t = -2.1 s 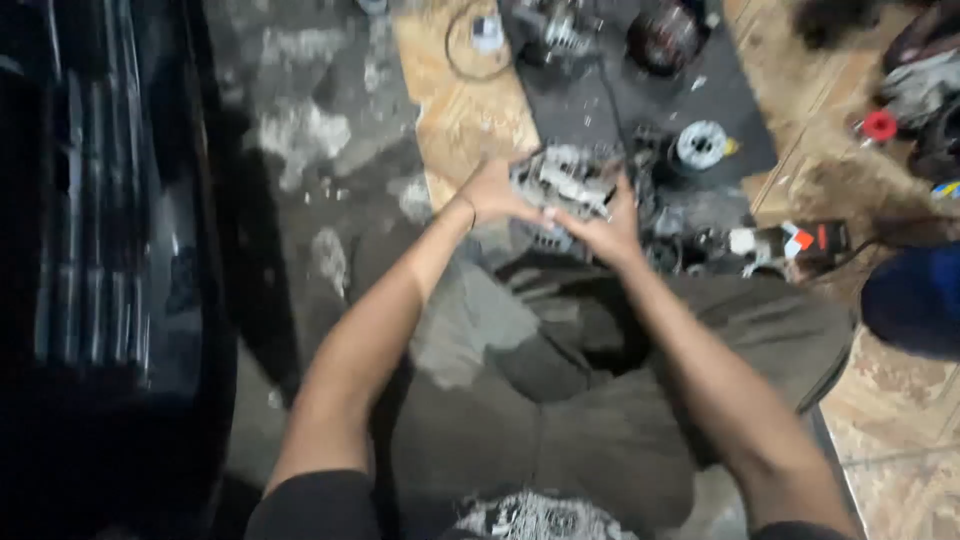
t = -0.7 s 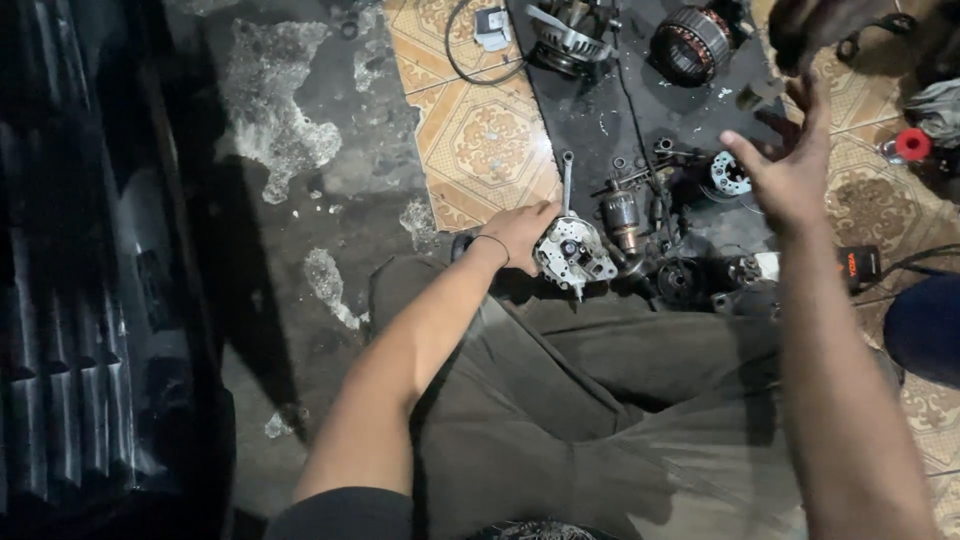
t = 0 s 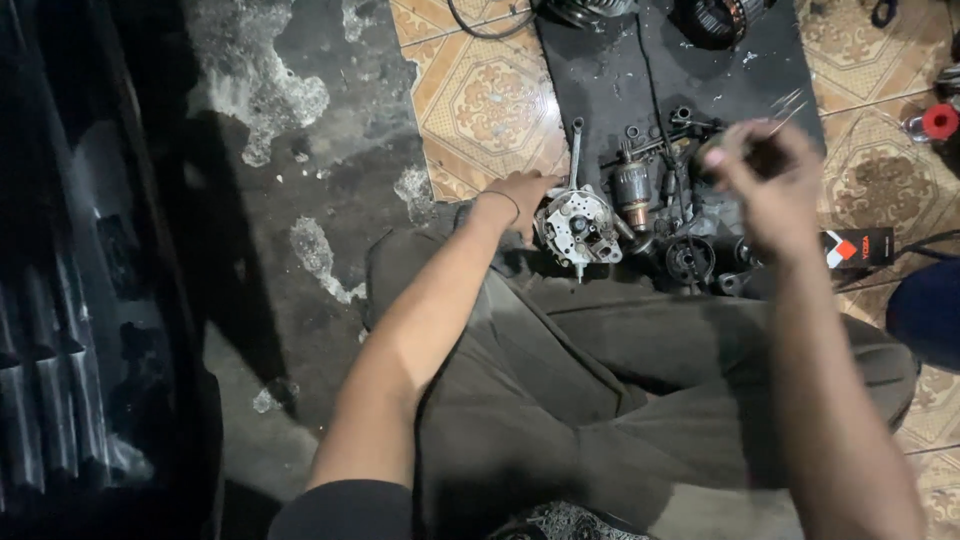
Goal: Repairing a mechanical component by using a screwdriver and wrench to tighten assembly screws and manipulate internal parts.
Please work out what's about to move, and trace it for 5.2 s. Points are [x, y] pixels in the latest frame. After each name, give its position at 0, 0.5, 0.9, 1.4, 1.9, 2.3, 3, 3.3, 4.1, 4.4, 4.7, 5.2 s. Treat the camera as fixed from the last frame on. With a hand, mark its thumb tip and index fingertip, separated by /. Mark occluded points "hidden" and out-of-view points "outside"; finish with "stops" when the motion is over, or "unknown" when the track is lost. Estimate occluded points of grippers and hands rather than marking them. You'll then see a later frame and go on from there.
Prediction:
small brush holder: [738, 147] [624, 226] [622, 221] [604, 224] [594, 226] [595, 227] [591, 228] [598, 216] [600, 233] stops
left hand: [517, 243]/[558, 183] [548, 228]/[561, 173] [557, 225]/[571, 167] [565, 220]/[574, 186] [568, 218]/[578, 183] [571, 216]/[581, 183] [567, 215]/[578, 185] [585, 219]/[585, 185] [584, 233]/[586, 176] [586, 234]/[588, 183] [583, 236]/[585, 185] [587, 237]/[592, 191]
right hand: [714, 155]/[737, 137] [624, 223]/[628, 213] [624, 222]/[636, 211] [585, 236]/[602, 220] [579, 238]/[595, 217] [579, 235]/[594, 215] [579, 240]/[594, 215] [594, 230]/[601, 208] [601, 237]/[608, 206] [622, 244]/[617, 215] [593, 245]/[611, 216] [596, 244]/[614, 220]

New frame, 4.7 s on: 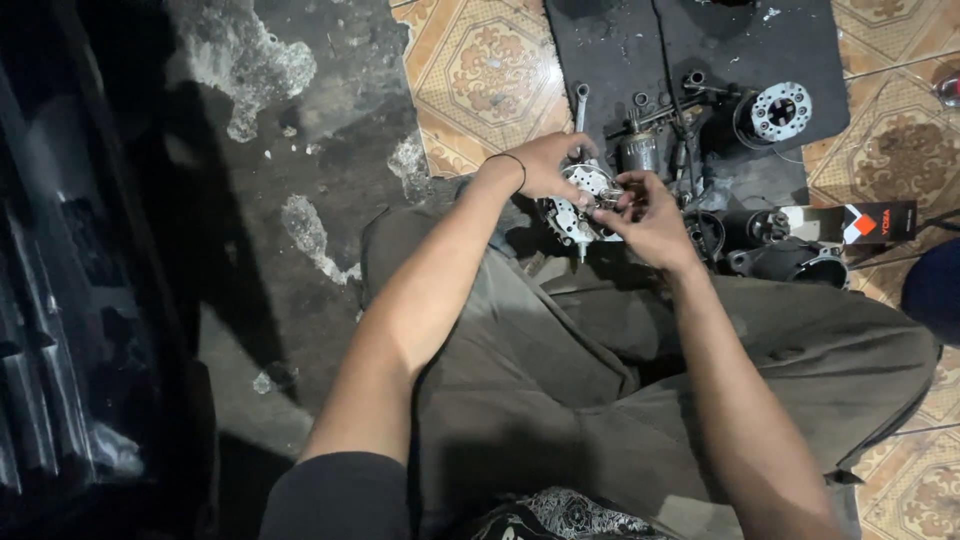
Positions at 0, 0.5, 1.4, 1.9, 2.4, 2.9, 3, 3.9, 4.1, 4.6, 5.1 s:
left hand: [588, 206]/[591, 150] [591, 207]/[598, 157] [588, 207]/[598, 159] stops
right hand: [598, 215]/[618, 184] [601, 214]/[620, 188] [600, 217]/[620, 191] [610, 219]/[621, 194] [696, 19]/outside outside outside [627, 81]/[621, 90] [626, 95]/[624, 92] [623, 101]/[621, 98] [621, 101]/[618, 99]

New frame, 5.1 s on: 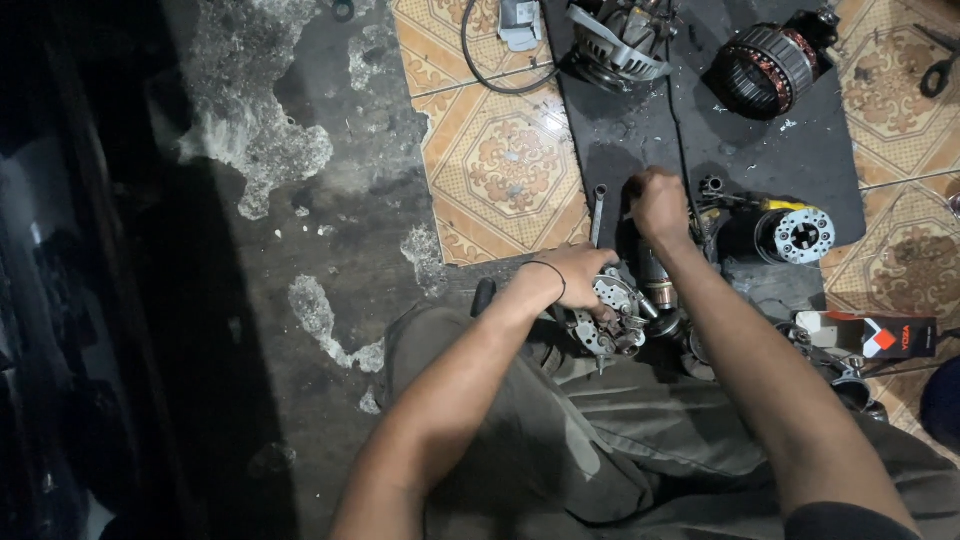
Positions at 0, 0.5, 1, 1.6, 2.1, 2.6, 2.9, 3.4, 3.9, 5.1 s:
black-handled screwdriver: hidden hidden hidden [959, 83] [916, 117] [750, 387] [648, 441] [636, 450] [610, 447] [620, 454]
left hand: [607, 319]/[614, 263] [607, 316]/[614, 260] [606, 314]/[614, 263] [609, 319]/[614, 261] [604, 321]/[610, 259] [603, 316]/[609, 253] [611, 321]/[618, 256] [609, 317]/[614, 256] [605, 317]/[614, 257] [600, 312]/[608, 244]
right hand: [637, 192]/[634, 189] [633, 193]/[632, 189] [662, 198]/[667, 191] outside [957, 39]/[923, 48] [733, 367]/[707, 379] [637, 440]/[633, 426] [616, 450]/[653, 420] [613, 460]/[622, 420] [653, 186]/[643, 173]

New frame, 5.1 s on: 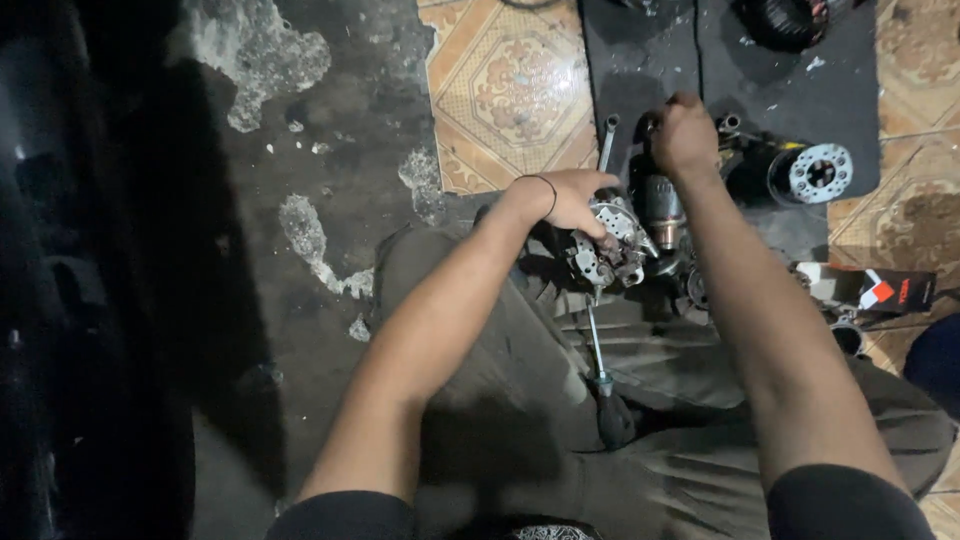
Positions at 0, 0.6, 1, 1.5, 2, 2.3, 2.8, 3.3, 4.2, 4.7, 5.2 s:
black-handled screwdriver: [605, 387] [605, 387] [605, 387] [605, 387] [605, 387] [605, 387] [605, 387] [605, 387] [621, 412] [835, 346] [798, 304]
small screw: hidden [669, 137] [647, 245] [632, 245] [630, 246] [631, 247] [631, 245] [636, 247] hidden hidden hidden
left hand: [600, 247]/[613, 183] [601, 246]/[617, 196] [611, 251]/[615, 184] [621, 254]/[618, 183] [615, 251]/[621, 187] [614, 254]/[622, 193] [615, 253]/[623, 190] [613, 252]/[624, 193] [611, 249]/[619, 197] stops
right hand: [662, 133]/[653, 118] [672, 142]/[671, 131] [663, 252]/[661, 237] [638, 259]/[640, 240] [637, 256]/[643, 247] [633, 257]/[635, 249] [639, 260]/[640, 250] [643, 262]/[645, 254] [636, 426]/[630, 388] [876, 400]/[903, 361] [852, 301]/[890, 310]

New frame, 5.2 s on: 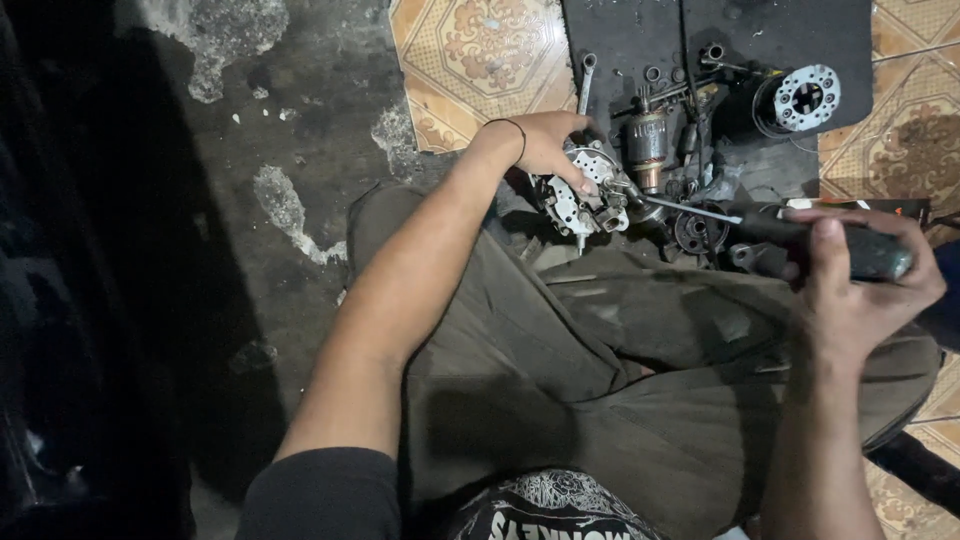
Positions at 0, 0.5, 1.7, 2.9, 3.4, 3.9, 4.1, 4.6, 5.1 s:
black-handled screwdriver: [773, 229] [714, 222] stops
right hand: [827, 220]/[867, 225] [746, 215]/[774, 217] [734, 222]/[767, 221] stops

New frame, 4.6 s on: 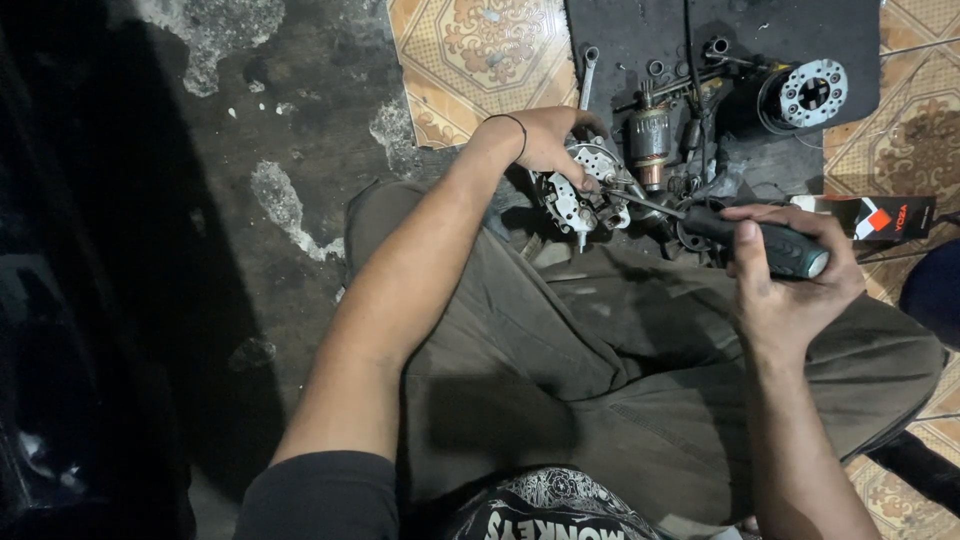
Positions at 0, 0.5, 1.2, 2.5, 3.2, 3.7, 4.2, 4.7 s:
black-handled screwdriver: [717, 226] [719, 227] [712, 230] [715, 234] [702, 220] [699, 217] [697, 209] [663, 195]
right hand: [744, 224]/[778, 222] [746, 227]/[781, 228] [733, 230]/[766, 225] [739, 232]/[773, 234] [718, 218]/[745, 201] [714, 216]/[737, 198] [703, 209]/[726, 189] [644, 194]/[683, 160]

